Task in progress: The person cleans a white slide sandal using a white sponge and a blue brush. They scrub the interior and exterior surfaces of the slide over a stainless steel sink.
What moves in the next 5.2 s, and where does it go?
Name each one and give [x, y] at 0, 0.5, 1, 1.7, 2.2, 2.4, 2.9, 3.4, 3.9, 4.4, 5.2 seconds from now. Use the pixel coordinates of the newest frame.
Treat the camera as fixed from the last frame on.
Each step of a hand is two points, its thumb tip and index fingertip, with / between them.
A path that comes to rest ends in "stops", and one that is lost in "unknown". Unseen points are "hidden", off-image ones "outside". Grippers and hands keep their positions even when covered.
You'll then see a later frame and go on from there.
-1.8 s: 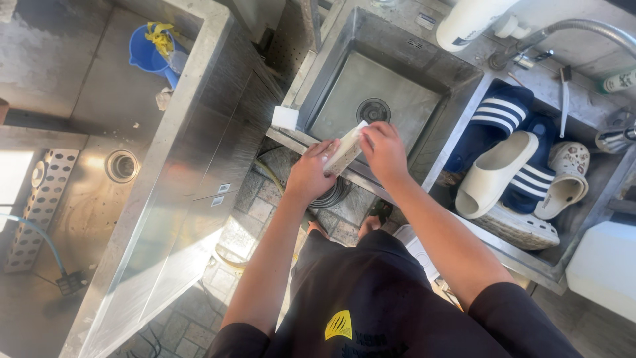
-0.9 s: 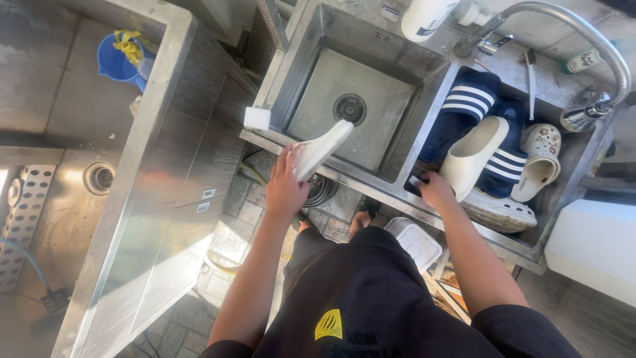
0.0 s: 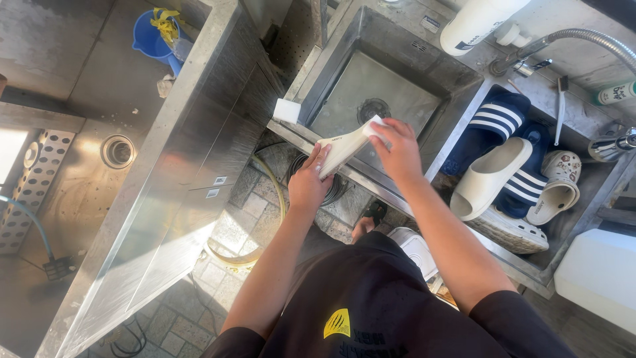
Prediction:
white sponge: [374, 125] [369, 130] [363, 128] [359, 131] [357, 133] [355, 140] [362, 124] [370, 120] [369, 122] [354, 129] [374, 138]
left hand: [331, 178]/[329, 145] [330, 177]/[330, 144] [329, 178]/[327, 142] [334, 173]/[327, 138] [331, 175]/[323, 136] [331, 172]/[324, 135] [336, 170]/[323, 132] [336, 173]/[326, 136] [335, 175]/[328, 137] [335, 175]/[328, 137] [350, 193]/[317, 157]
right hand: [370, 140]/[372, 126] [362, 145]/[363, 136] [361, 141]/[360, 133] [348, 152]/[350, 144] [351, 143]/[355, 135] [349, 153]/[353, 141] [360, 137]/[361, 124] [368, 130]/[369, 121] [365, 132]/[367, 121] [351, 146]/[350, 137] [371, 152]/[373, 141]

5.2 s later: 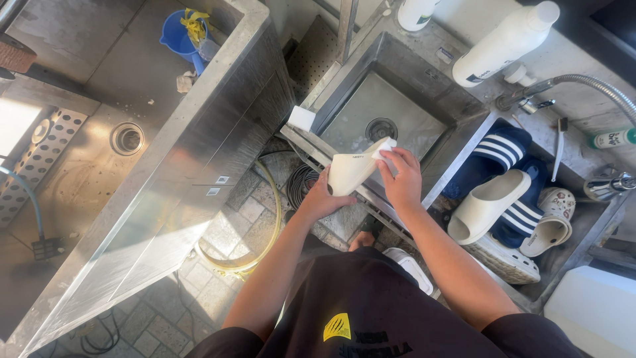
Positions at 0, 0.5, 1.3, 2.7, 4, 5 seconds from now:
white slide sandal: [356, 168] [360, 175] [368, 171] [359, 176] stops
white sponge: [384, 150] [372, 155] [388, 170] [383, 183] [377, 173] [392, 190]
left hand: [354, 201]/[326, 164] [352, 212]/[335, 160] [371, 209]/[354, 168] [368, 185]/[363, 173] [369, 196]/[363, 185] [368, 202]/[367, 177]
right hand: [379, 163]/[382, 153] [371, 167]/[371, 159] [384, 180]/[393, 163] [380, 196]/[384, 182] [376, 185]/[379, 171] [391, 201]/[392, 188]

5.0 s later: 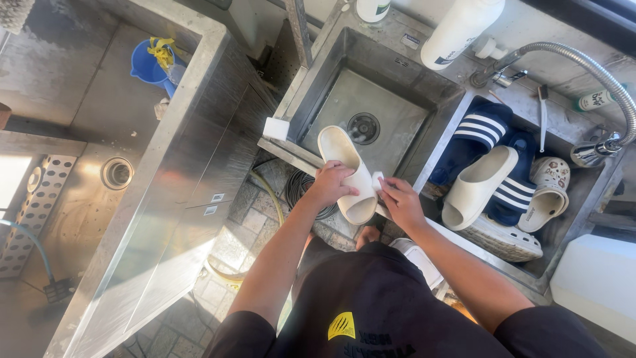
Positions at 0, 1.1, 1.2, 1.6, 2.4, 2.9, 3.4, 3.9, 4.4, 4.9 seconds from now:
white slide sandal: [348, 173] [342, 181] [342, 180] [342, 182] [342, 178] [361, 174] [352, 173] [349, 179] [350, 181] [327, 178]
white sponge: [378, 181] [355, 162] [354, 167] [352, 160] [373, 166] [379, 177] [372, 180] [370, 171] [364, 191] [434, 163]
left hand: [358, 196]/[354, 171] [354, 197]/[351, 181] [353, 196]/[350, 179] [358, 198]/[351, 175] [357, 195]/[351, 179] [361, 173]/[364, 167] [334, 201]/[322, 185] [341, 202]/[338, 163] [340, 204]/[352, 160] [319, 205]/[302, 165]
right hand: [379, 192]/[377, 179] [359, 168]/[363, 162] [358, 174]/[362, 167] [356, 162]/[361, 158] [374, 169]/[378, 167] [380, 183]/[389, 173] [372, 186]/[377, 175] [370, 179]/[372, 165] [371, 204]/[362, 189] [428, 168]/[438, 155]

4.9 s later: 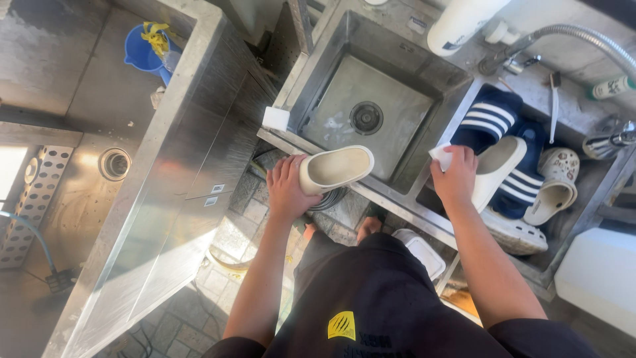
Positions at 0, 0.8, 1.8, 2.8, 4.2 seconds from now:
white slide sandal: [328, 170] [340, 167] [369, 172] [357, 177] [360, 176]
white sponge: [441, 155] [455, 76] [403, 113] stops
thin white toothbrush-style brush: [555, 107] [555, 107] [531, 132] [386, 184] [481, 89]
left hand: [319, 198]/[303, 156] [346, 198]/[314, 163] [354, 198]/[352, 153] [343, 200]/[349, 155] [342, 198]/[352, 154]
right hand: [434, 162]/[445, 149] [467, 80]/[478, 69] [508, 158]/[516, 151] [405, 193]/[398, 192] [472, 116]/[477, 106]

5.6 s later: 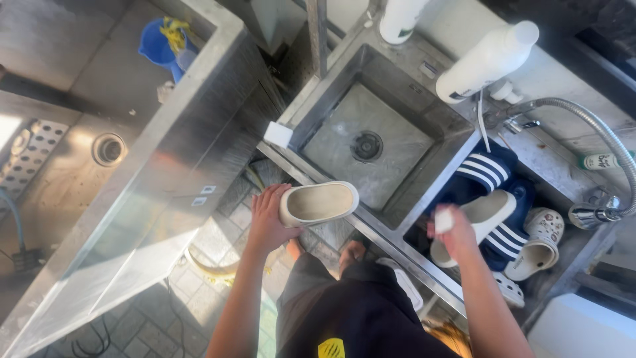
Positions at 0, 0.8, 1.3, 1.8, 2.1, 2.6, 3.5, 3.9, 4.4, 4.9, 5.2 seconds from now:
white slide sandal: [314, 204] [319, 212] [338, 211] [344, 205] [351, 206] [310, 213] [163, 236] [152, 226] [144, 233] [143, 236] [149, 232]
white sponge: [443, 220] [439, 207] [435, 199] [437, 212] [439, 219] [441, 232] hidden hidden hidden hidden hidden
blue brush with red handle: hidden hidden hidden hidden hidden hidden [242, 158] [242, 158] [245, 157] [241, 151] [238, 142]
left hand: [302, 230]/[289, 186] [304, 240]/[289, 195] [319, 235]/[314, 189] [329, 230]/[323, 186] [333, 229]/[329, 185] [305, 244]/[283, 204] [177, 260]/[123, 249] [163, 252]/[114, 240] [154, 256]/[107, 246] [156, 261]/[105, 250] [162, 255]/[111, 248]
right hand: [451, 206]/[438, 208] [425, 219]/[427, 229] [432, 209]/[440, 195] [398, 240]/[410, 234] [396, 235]/[413, 237] [428, 239]/[458, 221] [278, 161]/[274, 151] [247, 176]/[250, 176] [250, 174]/[260, 171] [245, 170]/[254, 168] [239, 155]/[244, 152]

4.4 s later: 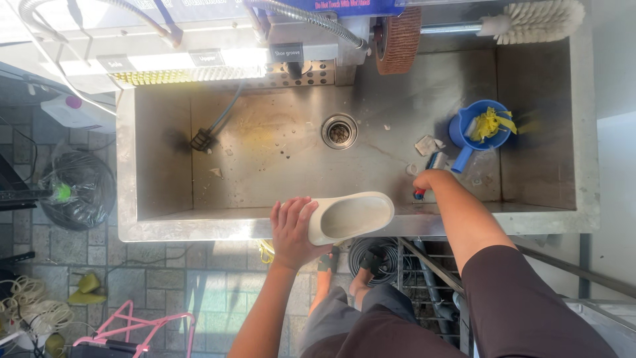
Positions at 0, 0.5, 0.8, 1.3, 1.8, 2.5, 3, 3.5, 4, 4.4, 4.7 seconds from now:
white slide sandal: [347, 218] [340, 213] [349, 219] [400, 173] outside outside outside outside outside outside outside
blue brush with red handle: [428, 173] [432, 166] [445, 164] [624, 276] outside outside outside outside outside outside outside
left hand: [331, 236]/[315, 202] [325, 238]/[307, 200] [337, 242]/[316, 206] [380, 199]/[367, 161] outside/[551, 352] outside outside outside outside outside outside
right hand: [413, 188]/[420, 189] [413, 180]/[420, 184] [429, 170]/[435, 173] [629, 297]/[630, 273] outside outside outside outside outside outside outside

